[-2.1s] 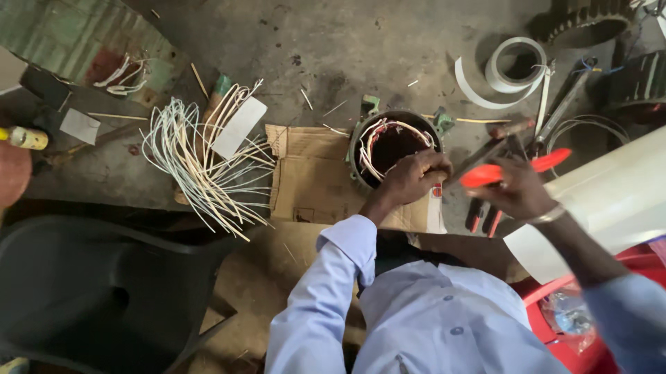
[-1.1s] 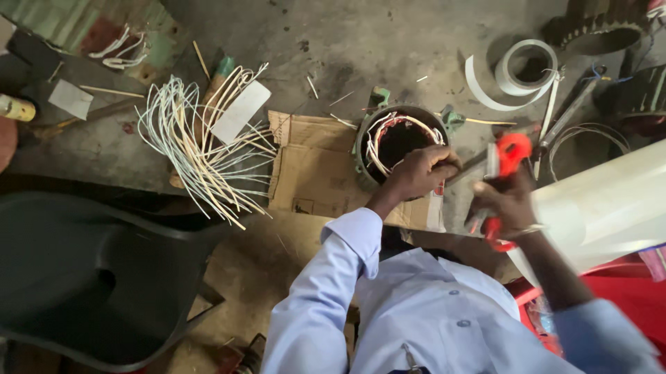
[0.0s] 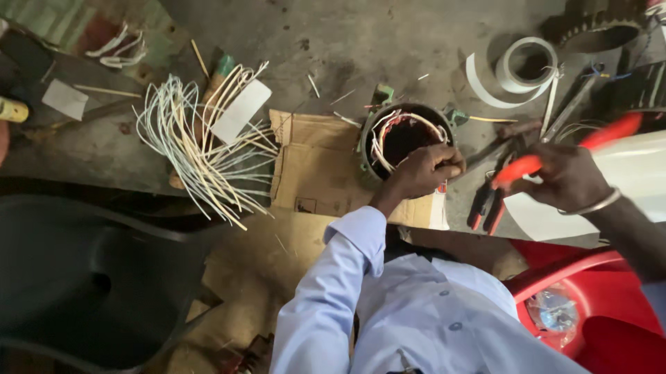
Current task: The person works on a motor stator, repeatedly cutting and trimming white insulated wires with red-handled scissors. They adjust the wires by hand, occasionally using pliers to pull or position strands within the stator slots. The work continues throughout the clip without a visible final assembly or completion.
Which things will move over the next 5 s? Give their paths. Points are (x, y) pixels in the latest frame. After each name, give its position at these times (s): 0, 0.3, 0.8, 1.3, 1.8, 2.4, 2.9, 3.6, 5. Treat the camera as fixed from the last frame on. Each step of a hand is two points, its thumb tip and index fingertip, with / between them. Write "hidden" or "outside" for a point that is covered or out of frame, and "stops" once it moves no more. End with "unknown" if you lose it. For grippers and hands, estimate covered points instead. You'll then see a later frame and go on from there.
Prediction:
red-handled scissors: (557, 154) (475, 192) (510, 163) (509, 160) (510, 178) (497, 185) (545, 153) (515, 106) (502, 158)
right hand: (507, 194)/(515, 160) (467, 172)/(467, 177) (485, 172)/(499, 152) (497, 159)/(509, 138) (491, 168)/(507, 139) (496, 170)/(497, 163) (514, 165)/(516, 147) (482, 165)/(470, 153) (471, 180)/(481, 157)

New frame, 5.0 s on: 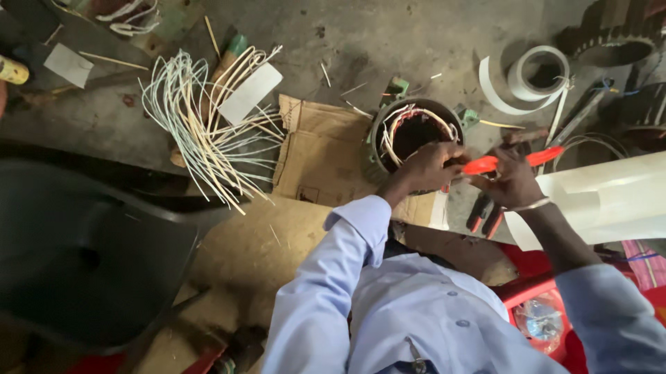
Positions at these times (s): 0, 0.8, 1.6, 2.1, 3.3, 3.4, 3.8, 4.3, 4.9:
red-handled scissors: (508, 162) (498, 178) (470, 213) (464, 195) (555, 106) (530, 104) (517, 185) (491, 176) (525, 165)
right hand: (475, 182)/(487, 159) (480, 179)/(501, 169) (471, 180)/(468, 186) (468, 174)/(468, 175) (501, 178)/(503, 155) (487, 172)/(486, 152) (485, 185)/(493, 172) (476, 174)/(481, 169) (494, 162)/(502, 153)

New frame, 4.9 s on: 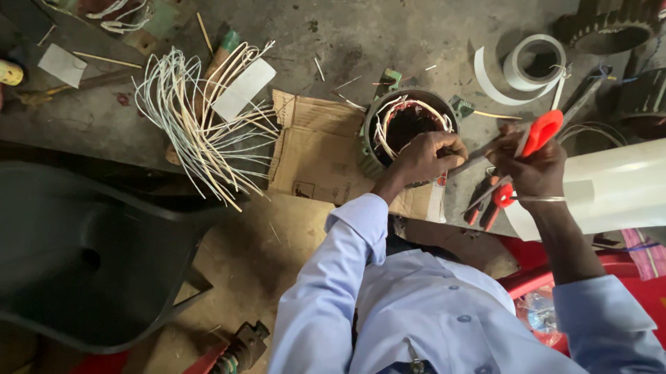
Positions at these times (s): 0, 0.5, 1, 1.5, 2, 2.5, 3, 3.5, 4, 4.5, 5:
red-handled scissors: (522, 156) (523, 149) (525, 169) (508, 196) (560, 152) (566, 164) (483, 218) (525, 142) (496, 162) (516, 160) (505, 170)
left hand: (459, 162)/(461, 158) (462, 165)/(464, 153) (461, 158)/(464, 152) (458, 163)/(458, 159) (458, 159)/(460, 155) (455, 158)/(459, 154) (423, 133)/(429, 134) (439, 154)/(445, 152) (456, 155)/(455, 147) (456, 158)/(456, 151) (459, 159)/(460, 157)
right hand: (492, 153)/(500, 144) (488, 145)/(516, 130) (509, 156)/(515, 132) (518, 156)/(513, 170) (503, 169)/(519, 146) (546, 180)/(544, 157) (455, 206)/(476, 183) (488, 158)/(490, 118) (464, 167)/(484, 133) (487, 165)/(507, 133) (494, 159)/(493, 158)

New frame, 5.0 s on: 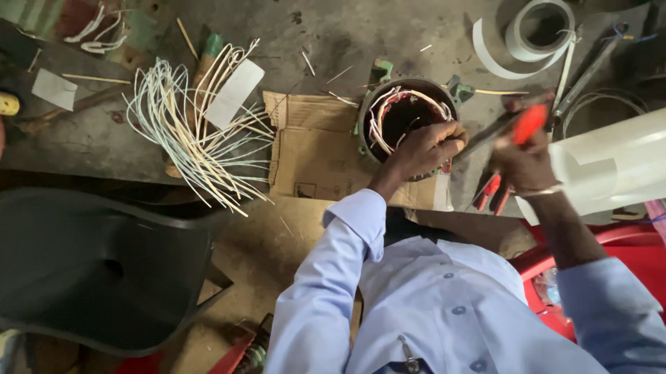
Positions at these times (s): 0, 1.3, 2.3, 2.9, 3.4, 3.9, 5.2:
red-handled scissors: (512, 151) (545, 96) (506, 160) (476, 181) (528, 140) (494, 85) (511, 88)
right hand: (499, 140)/(498, 139) (514, 148)/(507, 131) (489, 161)/(499, 150) (478, 139)/(474, 147) (501, 142)/(510, 130) (474, 140)/(453, 139) (484, 141)/(476, 135)

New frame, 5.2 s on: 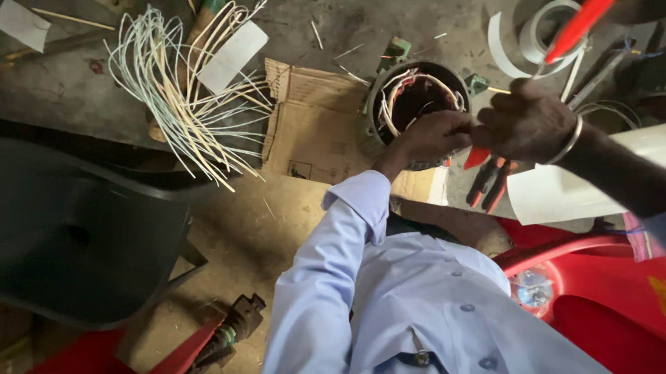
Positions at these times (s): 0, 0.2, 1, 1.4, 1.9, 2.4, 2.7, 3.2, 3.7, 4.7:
red-handled scissors: (531, 83) (531, 86) (491, 193) (543, 136) (573, 129) (472, 148) stops
left hand: (469, 142)/(475, 136) (472, 138)/(474, 136) (461, 145)/(462, 141) (458, 147)/(462, 142) (456, 144)/(458, 140) (394, 162)/(394, 146) (403, 128)/(409, 113) (410, 159)/(416, 147) (423, 159)/(412, 162) (425, 158)/(411, 158)
right hand: (489, 138)/(484, 131) (498, 143)/(491, 144) (489, 152)/(489, 153) (475, 170)/(494, 155) (524, 186)/(514, 157) (460, 168)/(475, 151) (462, 143)/(469, 132) (405, 176)/(406, 176) (421, 173)/(406, 178) (422, 170)/(421, 178)

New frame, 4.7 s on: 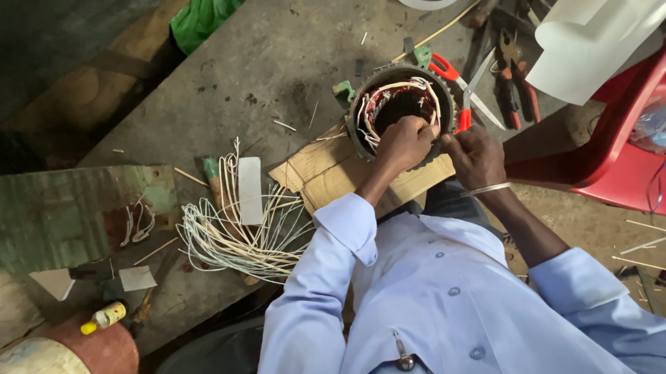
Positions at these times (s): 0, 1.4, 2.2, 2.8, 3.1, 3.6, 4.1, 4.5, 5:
left hand: (437, 128)/(427, 136) (439, 139)/(436, 139) stops
right hand: (444, 140)/(449, 145) (462, 148)/(465, 135) (451, 156)/(454, 141) (460, 155)/(455, 139) (447, 141)/(450, 143) (450, 147)/(454, 140) (452, 147)/(457, 145) stops

